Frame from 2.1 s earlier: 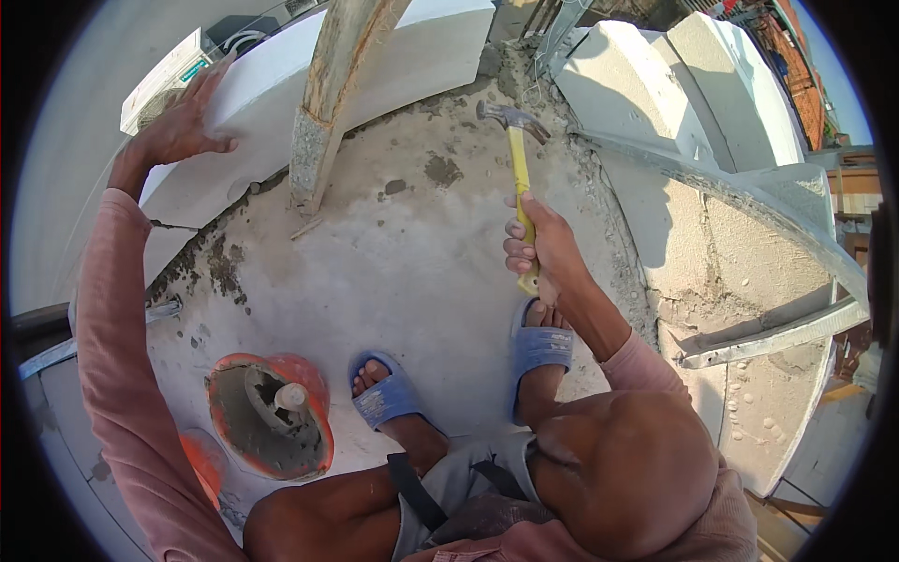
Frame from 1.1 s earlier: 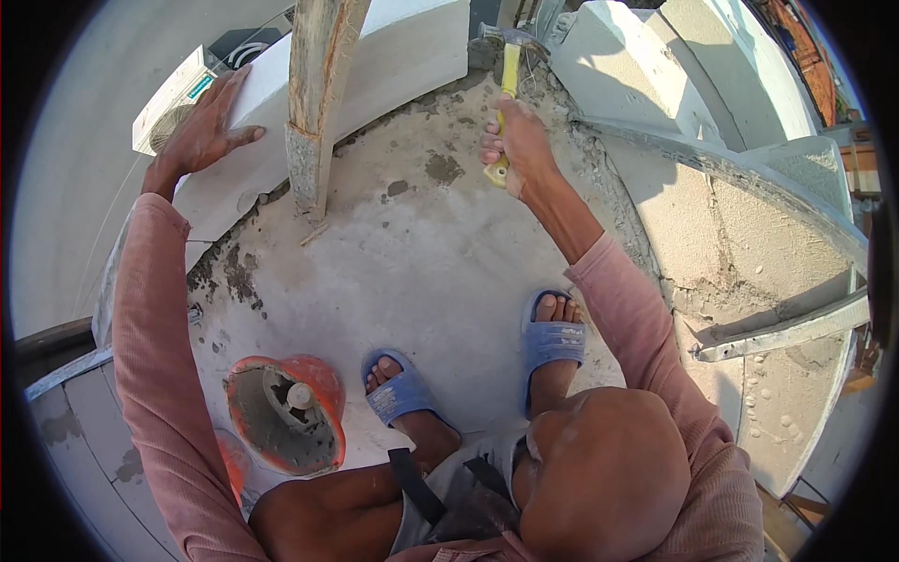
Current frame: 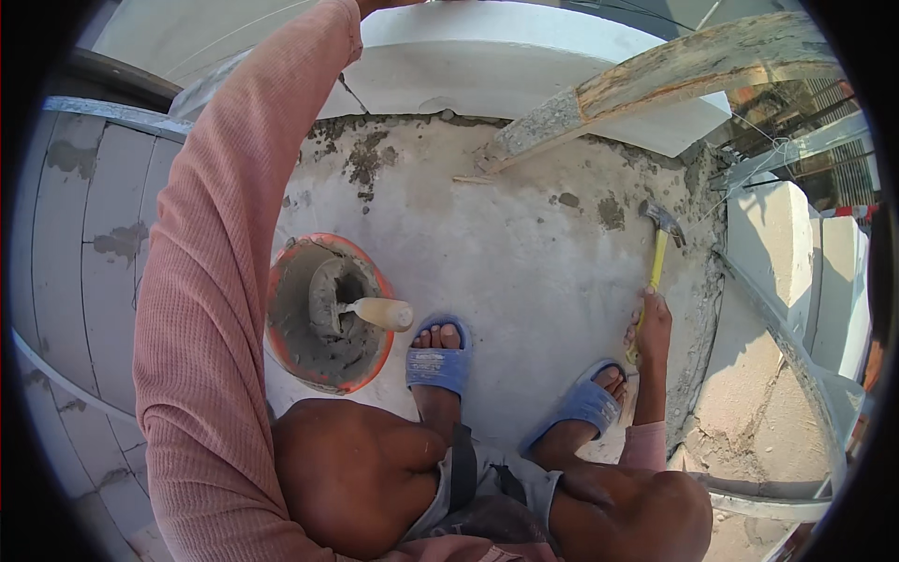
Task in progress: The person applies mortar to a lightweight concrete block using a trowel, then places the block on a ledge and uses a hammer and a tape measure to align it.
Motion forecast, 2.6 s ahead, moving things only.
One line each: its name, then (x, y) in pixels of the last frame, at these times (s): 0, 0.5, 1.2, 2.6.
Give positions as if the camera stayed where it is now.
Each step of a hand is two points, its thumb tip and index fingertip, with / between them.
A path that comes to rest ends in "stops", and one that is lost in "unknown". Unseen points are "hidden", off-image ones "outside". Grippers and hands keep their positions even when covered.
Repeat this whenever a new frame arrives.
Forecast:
large white concrete block: (527, 73) (527, 73) (527, 73) (507, 98)
left hand: (466, 13)/outside (346, 16)/(353, 12) (355, 19)/(361, 13) (352, 27)/(346, 24)
right hand: (651, 285)/(638, 294) (681, 230)/(689, 214) (741, 139)/(737, 144) (715, 124)/(692, 118)

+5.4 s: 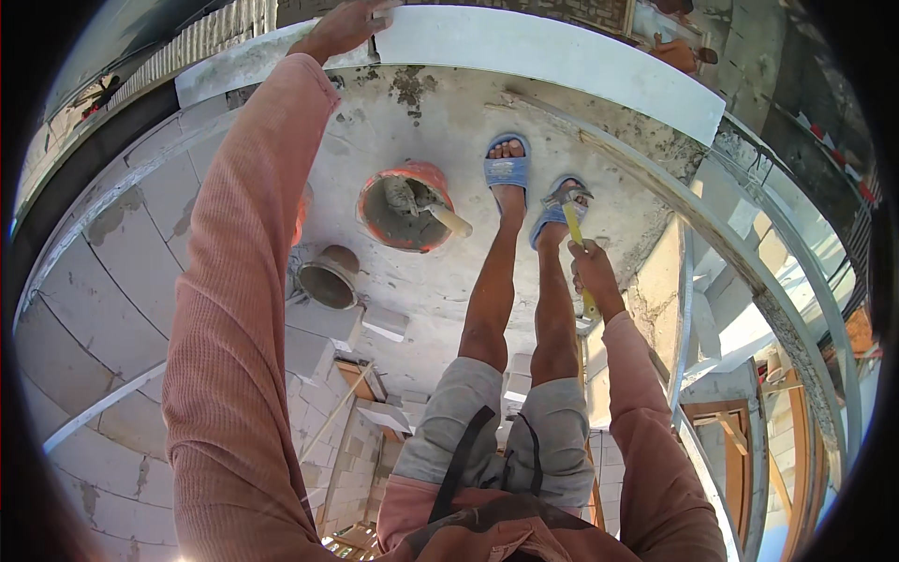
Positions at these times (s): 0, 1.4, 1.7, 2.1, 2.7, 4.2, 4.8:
yellow-handled claw hammer: (577, 239) (617, 221) (596, 222) (594, 233) (595, 221) stops
large white concrete block: (555, 56) (554, 61) (539, 59) (550, 69) (561, 60) (560, 72) (571, 69)
left hand: (390, 15)/outside (399, 15)/outside (374, 10)/(363, 0) (400, 8)/(372, 5) (422, 14)/(375, 27) (424, 40)/(418, 20) (421, 11)/(383, 4)
right hand: (569, 237)/(570, 245) (613, 219)/(608, 239) (601, 219)/(591, 234) (589, 236)/(594, 234) (716, 54)/(717, 72) (700, 84)/(684, 89) (712, 82)/(698, 93)

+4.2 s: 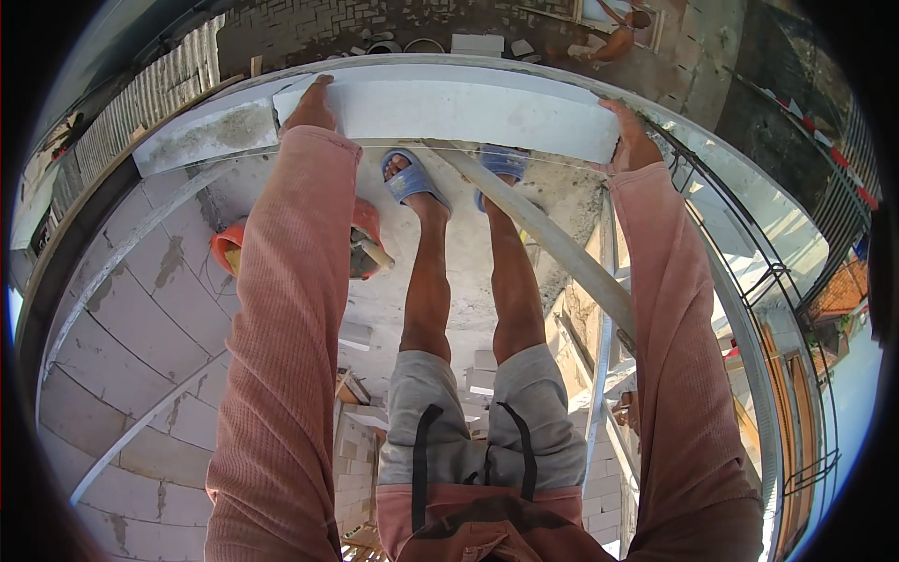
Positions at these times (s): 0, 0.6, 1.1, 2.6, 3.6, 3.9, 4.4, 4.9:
large white concrete block: (452, 112) (458, 110) (468, 106) (520, 377) (480, 347) (482, 328) (482, 347) (495, 340)
left hand: (330, 101)/(323, 81) (317, 83)/(286, 78) (297, 83)/(298, 117) (382, 345)/(405, 326) (447, 287)/(467, 285) (435, 291)/(447, 286) (359, 305)/(364, 294) (324, 247)/(317, 239)
right hand: (605, 95)/(593, 99) (614, 93)/(603, 104) (652, 99)/(633, 104) (466, 526)/(524, 516) (430, 432)/(461, 442) (428, 430)/(467, 435) (442, 433)/(483, 433) (384, 409)/(398, 404)

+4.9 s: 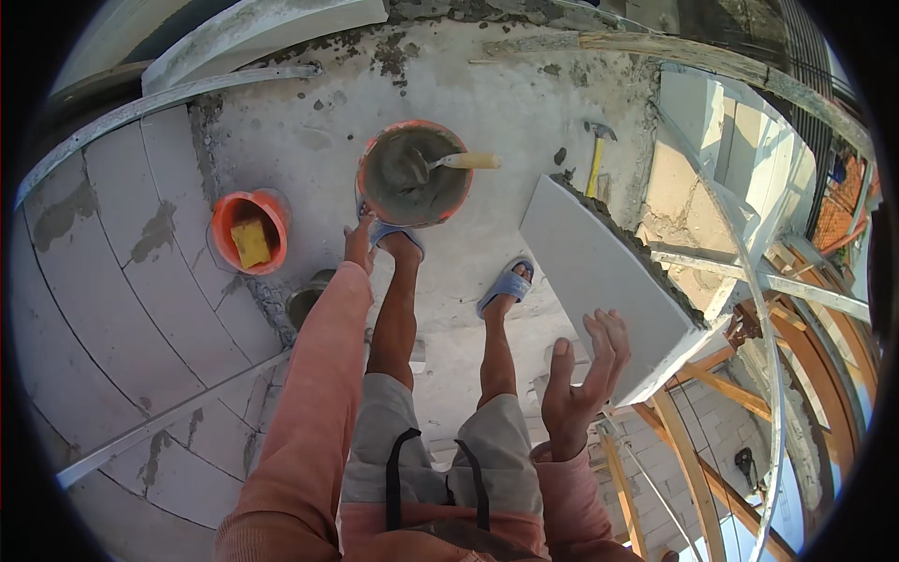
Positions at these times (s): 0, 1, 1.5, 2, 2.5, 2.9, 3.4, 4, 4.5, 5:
orange bucket of mortar: (414, 174) (422, 113) (419, 97) (414, 102) (412, 105) (402, 108) (415, 109) (413, 110) (418, 107) (419, 103)
wooden-handled trowel: (438, 163) (489, 90) (449, 96) (463, 120) (459, 118) (499, 18) outside outside outside outside
left hand: (369, 208)/(352, 211) (399, 144)/(397, 146) (383, 111)/(384, 114) (363, 103)/(383, 131) (353, 105)/(364, 127) (346, 103)/(359, 123) (353, 107)/(368, 130) (360, 106)/(365, 127) (383, 112)/(376, 117) (386, 108)/(375, 103)
right hand: (560, 341)/(587, 314) (514, 101)/(523, 92) (469, 97)/(476, 92) (500, 122)/(501, 114) (502, 112)/(520, 110) (557, 10)/(561, 29) outside outside outside outside

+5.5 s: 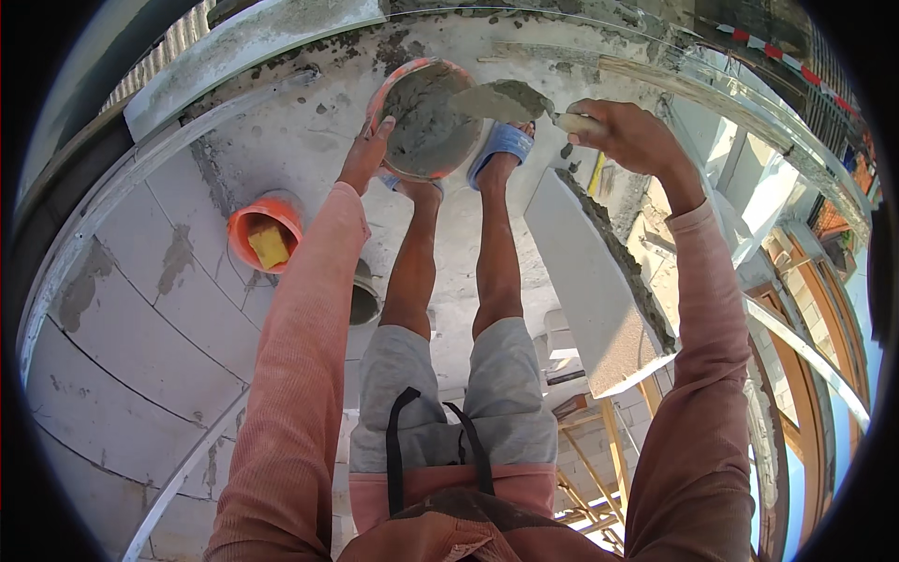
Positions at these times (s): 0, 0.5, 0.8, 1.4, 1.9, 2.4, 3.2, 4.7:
wooden-handled trowel: (534, 110) (430, 156) (437, 142) (456, 145) (548, 32) (602, 10) (602, 11) (440, 157)
left hand: (392, 121)/(381, 115) (370, 113)/(379, 123) (373, 104)/(381, 114) (363, 108)/(369, 114) (356, 122)/(359, 122) (353, 118)/(356, 123) (367, 120)/(359, 117) (366, 112)/(373, 120)
right hand: (573, 132)/(577, 111) (440, 173)/(450, 159) (455, 160)/(462, 144) (493, 164)/(497, 149) (625, 56)/(611, 28) (627, 21)/(629, 16) (631, 20)/(634, 18) (463, 172)/(468, 160)

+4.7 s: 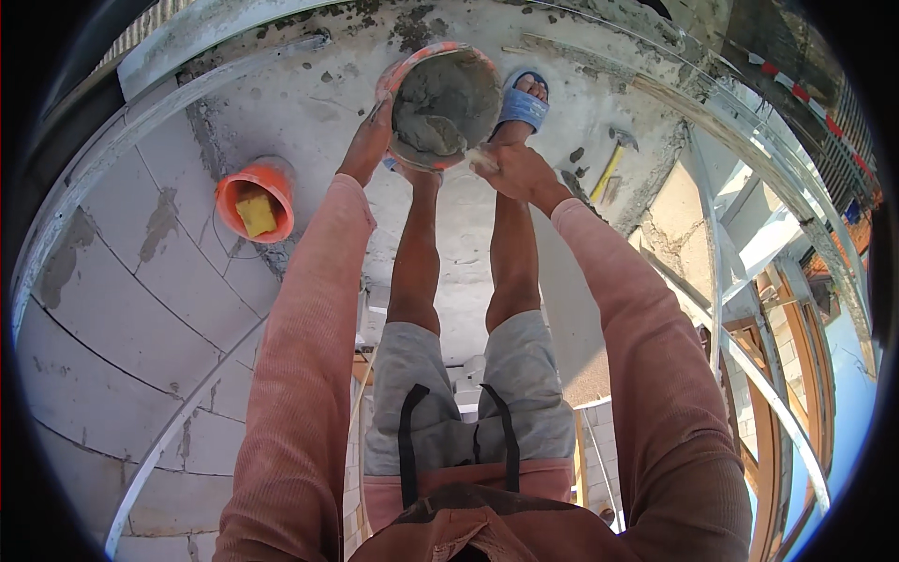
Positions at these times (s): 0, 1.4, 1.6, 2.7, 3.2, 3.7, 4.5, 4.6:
orange bucket of mortar: (441, 107) (441, 107) (439, 107) (428, 103) (463, 106) (470, 118) (430, 97) (430, 97)
wooden-handled trowel: (458, 146) outside outside (672, 56) (508, 111) (509, 154) (521, 150) (546, 162)
left hand: (388, 89)/(392, 96) (379, 85)/(386, 94) (380, 87)/(385, 96) (396, 118)/(385, 96) (414, 121)/(411, 102) (425, 138)/(427, 113) (395, 110)/(370, 99) (386, 120)/(358, 109)
right hand: (479, 166)/(486, 154) (641, 17)/(646, 4) (608, 8)/(618, 5) (736, 123)/(720, 104) (534, 137)/(548, 128) (555, 187)/(558, 167) (514, 222)/(526, 200) (527, 225)/(537, 208)

